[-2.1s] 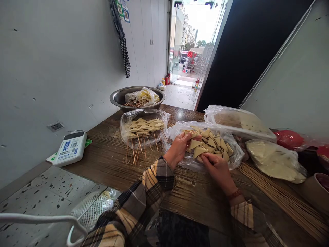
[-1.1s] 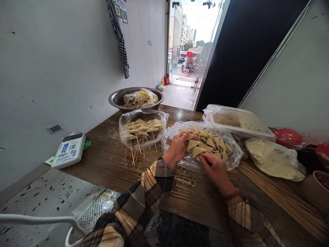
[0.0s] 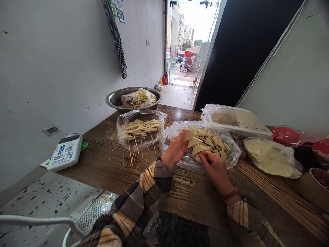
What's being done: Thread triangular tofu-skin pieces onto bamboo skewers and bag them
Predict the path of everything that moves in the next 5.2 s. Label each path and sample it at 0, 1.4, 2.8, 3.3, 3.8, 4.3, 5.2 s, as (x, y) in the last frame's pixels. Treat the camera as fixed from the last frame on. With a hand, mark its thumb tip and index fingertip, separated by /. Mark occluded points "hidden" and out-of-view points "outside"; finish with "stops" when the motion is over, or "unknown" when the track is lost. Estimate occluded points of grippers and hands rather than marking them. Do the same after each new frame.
bamboo skewer with tofu-skin triangles: (197, 148) (192, 147) (179, 130) (149, 127) stops
triangular tofu-skin piece: (189, 135) (188, 140) (167, 123) (140, 123) hidden hidden hidden
left hand: (186, 130)/(191, 132) (189, 131)/(193, 132) (190, 138)/(192, 138) unknown
right hand: (200, 155)/(198, 156) (198, 156)/(194, 156) (184, 140)/(184, 140) (152, 131)/(154, 135) (183, 136)/(182, 135) (253, 176)/(250, 173) (257, 175)/(254, 173)

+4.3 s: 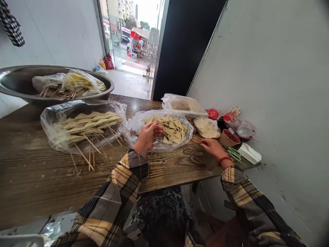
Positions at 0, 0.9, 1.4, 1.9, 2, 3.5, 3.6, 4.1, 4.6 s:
bamboo skewer: hidden (201, 139) (189, 123) hidden hidden (200, 120) (192, 127) (182, 139) (179, 131)
left hand: (158, 125)/(160, 124) (156, 124)/(157, 125) (156, 126)/(157, 126) (156, 125)/(156, 127) (156, 126)/(156, 127) (160, 126)/(161, 125) (162, 127)/(163, 127) (159, 142)/(169, 137) (160, 133)/(162, 132)
right hand: (202, 144)/(200, 143) (204, 143)/(202, 142) (186, 124)/(188, 122) (182, 125)/(183, 124) (183, 123)/(183, 125) (197, 117)/(191, 117) (190, 121)/(184, 119) (178, 126)/(174, 127) (179, 129)/(174, 131)

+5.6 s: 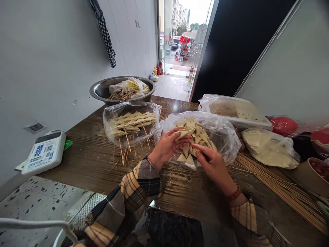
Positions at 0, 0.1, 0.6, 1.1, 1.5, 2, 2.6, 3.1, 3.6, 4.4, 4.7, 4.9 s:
bamboo skewer: (194, 148) (192, 149) (192, 149) (191, 148) (191, 148) (191, 146) (192, 146) (190, 147) (192, 149) (188, 145) (191, 144) (193, 141)
triangular tofu-skin piece: (181, 135) (181, 135) (182, 136) (182, 136) (184, 136) (187, 136) (188, 138) (187, 135) (187, 137) (183, 137) (191, 140) (194, 139)
left hand: (181, 133)/(184, 129) (181, 133)/(184, 129) (181, 133)/(185, 131) (182, 134)/(186, 132) (183, 134)/(186, 131) (187, 135)/(187, 131) (191, 138)/(192, 134) (189, 135)/(194, 136) (192, 137)/(194, 142) (185, 132)/(187, 135) (194, 138)/(195, 143) (196, 140)/(199, 140)

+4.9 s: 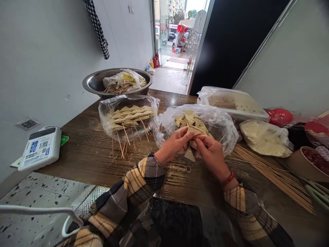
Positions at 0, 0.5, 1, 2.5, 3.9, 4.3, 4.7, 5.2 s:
bamboo skewer: (192, 134) (206, 127) (204, 127) (196, 134) (188, 140) stops
triangular tofu-skin piece: (193, 132) (206, 126) (204, 127) (196, 133) (187, 139) stops
triangular tofu-skin piece: hidden hidden (192, 145) (178, 122) (176, 125) (178, 125) (181, 127) (179, 124)
left hand: (195, 133)/(198, 133) (186, 151)/(195, 157) (185, 155)/(196, 158) (179, 123)/(182, 124) (174, 122)/(175, 124) (177, 122)/(180, 124) (180, 123)/(183, 124) (176, 121)/(182, 119)
right hand: (196, 139)/(192, 141) (209, 133)/(204, 133) (207, 134)/(203, 134) (199, 140)/(195, 140) (192, 147)/(189, 147) stops

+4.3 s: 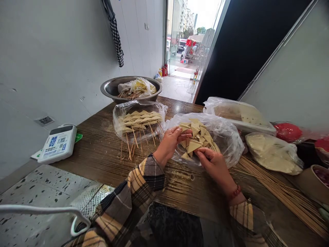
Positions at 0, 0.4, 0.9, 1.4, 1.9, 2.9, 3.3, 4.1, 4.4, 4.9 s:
bamboo skewer: (194, 147) (194, 147) (192, 147) (193, 147) (192, 147) (192, 148) (192, 146) (190, 145) (191, 143) (199, 138)
triangular tofu-skin piece: (193, 145) (193, 145) (192, 146) (192, 147) (192, 147) (191, 146) (191, 144) (190, 147) (191, 145) (199, 139)
triangular tofu-skin piece: (186, 132) (188, 134) (186, 131) (187, 130) (187, 131) (189, 133) (189, 134) (187, 140) (188, 139) (196, 131)
left hand: (185, 128)/(187, 130) (188, 129)/(190, 131) (184, 127)/(189, 126) (187, 129)/(191, 131) (187, 129)/(188, 130) (189, 131)/(189, 131) (191, 133)/(191, 133) (187, 129)/(191, 129) (189, 129)/(193, 130) (194, 131)/(197, 130)
right hand: (198, 152)/(194, 154) (197, 153)/(194, 154) (196, 153)/(194, 154) (196, 153)/(193, 154) (196, 154)/(193, 153) (195, 153)/(192, 153) (194, 151)/(191, 153) (192, 150)/(190, 152) (193, 150)/(190, 151) (201, 145)/(199, 149)

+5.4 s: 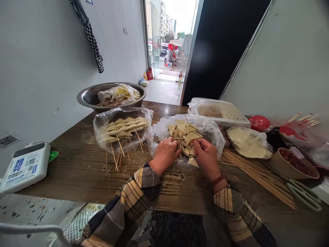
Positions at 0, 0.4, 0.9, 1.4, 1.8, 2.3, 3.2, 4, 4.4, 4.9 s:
bamboo skewer: (191, 137) (189, 138) (189, 139) (188, 142) (188, 144) (185, 150) (184, 151) (182, 150) stops
triangular tofu-skin piece: (192, 137) (190, 138) (190, 139) (188, 142) (188, 144) (185, 149) (184, 150) (182, 150) stops
triangular tofu-skin piece: (190, 129) (186, 131) (187, 131) (184, 135) (183, 138) (179, 144) (178, 145) stops
triangular tofu-skin piece: hidden hidden (182, 147) (169, 131) (168, 130) (163, 133) (163, 134) (168, 133) stops
left hand: (180, 151)/(177, 148) (182, 152)/(179, 148) (183, 152)/(183, 150) (173, 132)/(172, 130) (171, 133)/(172, 129) (162, 131)/(165, 127) (163, 131)/(167, 128) (167, 131)/(170, 128) (165, 129)/(170, 127) (167, 130)/(170, 131)
right hand: (194, 141)/(192, 144) (192, 142)/(189, 146) (192, 143)/(190, 146) (192, 147)/(190, 150) (191, 150)/(191, 153) (188, 154)/(188, 159) (188, 154)/(187, 159) (186, 154)/(185, 159) stops

